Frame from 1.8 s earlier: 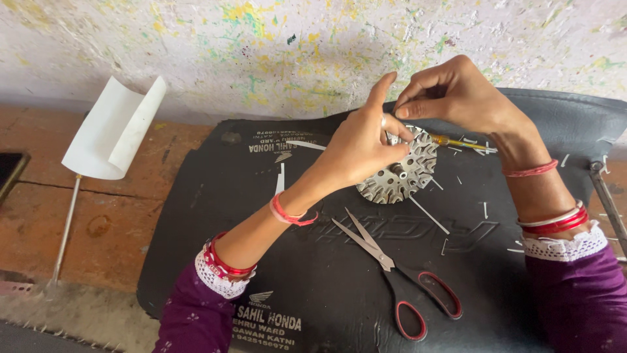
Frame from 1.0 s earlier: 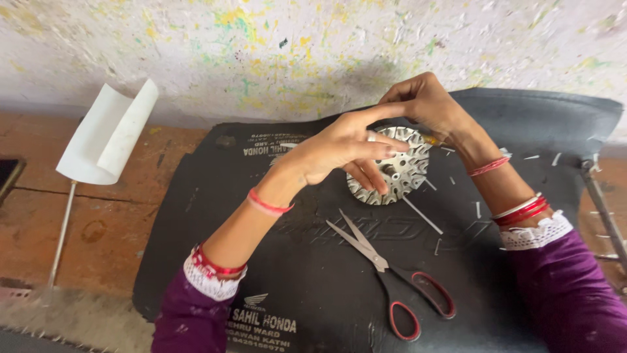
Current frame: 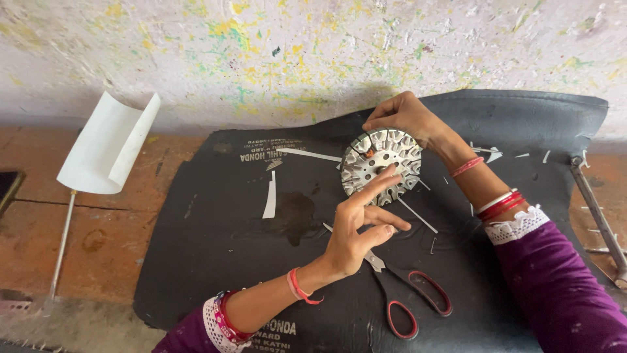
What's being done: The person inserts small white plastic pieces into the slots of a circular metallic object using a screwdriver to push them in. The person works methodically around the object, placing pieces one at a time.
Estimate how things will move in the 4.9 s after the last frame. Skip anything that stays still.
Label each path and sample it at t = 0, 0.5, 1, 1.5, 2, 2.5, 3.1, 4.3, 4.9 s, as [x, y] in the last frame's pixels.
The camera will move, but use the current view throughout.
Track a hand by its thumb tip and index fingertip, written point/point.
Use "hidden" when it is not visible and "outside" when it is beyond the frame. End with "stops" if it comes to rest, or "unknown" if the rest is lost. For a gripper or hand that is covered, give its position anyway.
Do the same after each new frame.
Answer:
thin copper wire: [365, 131] [366, 133] [373, 131] [384, 110] [403, 142] [405, 161] [420, 189] [367, 130] [373, 135]
left hand: [386, 233]/[399, 180] [389, 212]/[391, 162] [382, 189]/[359, 137] [360, 101]/[367, 94] [370, 110]/[379, 109] [373, 122]/[363, 139] [383, 165]/[388, 149] [365, 241]/[393, 159] [364, 202]/[357, 172]
right hand: [367, 128]/[366, 126] [364, 130]/[364, 130] [369, 133]/[367, 128] [391, 107]/[394, 103] [410, 142]/[408, 136] [410, 163]/[404, 154] [426, 196]/[416, 192] [371, 123]/[372, 118] [379, 130]/[379, 128]

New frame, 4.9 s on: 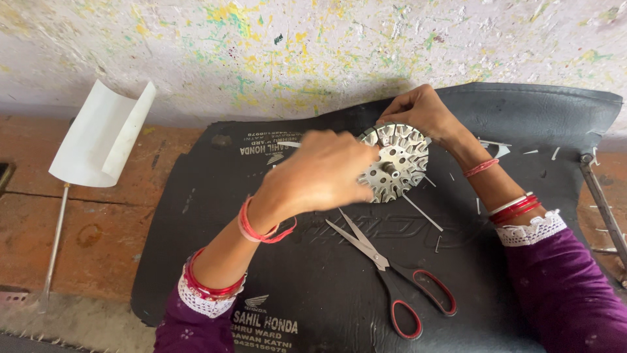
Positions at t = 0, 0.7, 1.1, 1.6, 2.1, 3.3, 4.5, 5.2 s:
thin copper wire: [375, 126] [385, 121] [405, 113] [408, 141] [418, 176] [376, 115] [388, 116] [402, 133]
left hand: [366, 196]/[359, 166] [375, 108]/[376, 97] [382, 106]/[382, 97] [382, 111]/[377, 95] [382, 128]/[383, 122] [377, 218]/[397, 149] [389, 118]/[386, 100] [376, 101]/[376, 88]
right hand: [382, 122]/[381, 119] [387, 119]/[394, 112] [415, 108]/[416, 103] [416, 141]/[411, 135] [427, 178]/[416, 175] [382, 108]/[382, 102] [391, 117]/[391, 111] [410, 130]/[409, 120]

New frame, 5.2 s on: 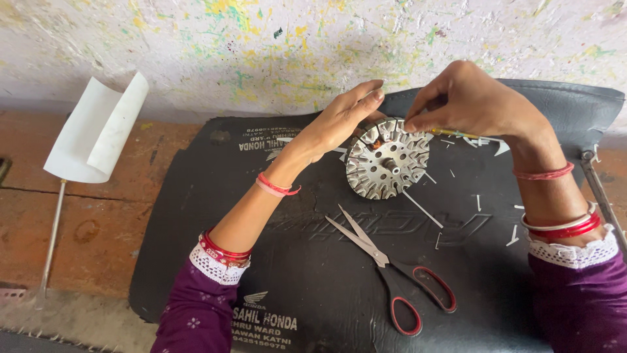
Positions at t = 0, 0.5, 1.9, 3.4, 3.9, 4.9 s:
thin copper wire: [403, 129] [409, 163] [440, 126] hidden [395, 105] [364, 120]
left hand: [376, 97]/[377, 84] [380, 109]/[382, 104] [404, 157]/[415, 142] [394, 150]/[390, 150] [384, 114]/[383, 122] [360, 182]/[390, 167]
right hand: [410, 127]/[409, 117] [411, 165]/[406, 155] [451, 125]/[452, 113] unknown

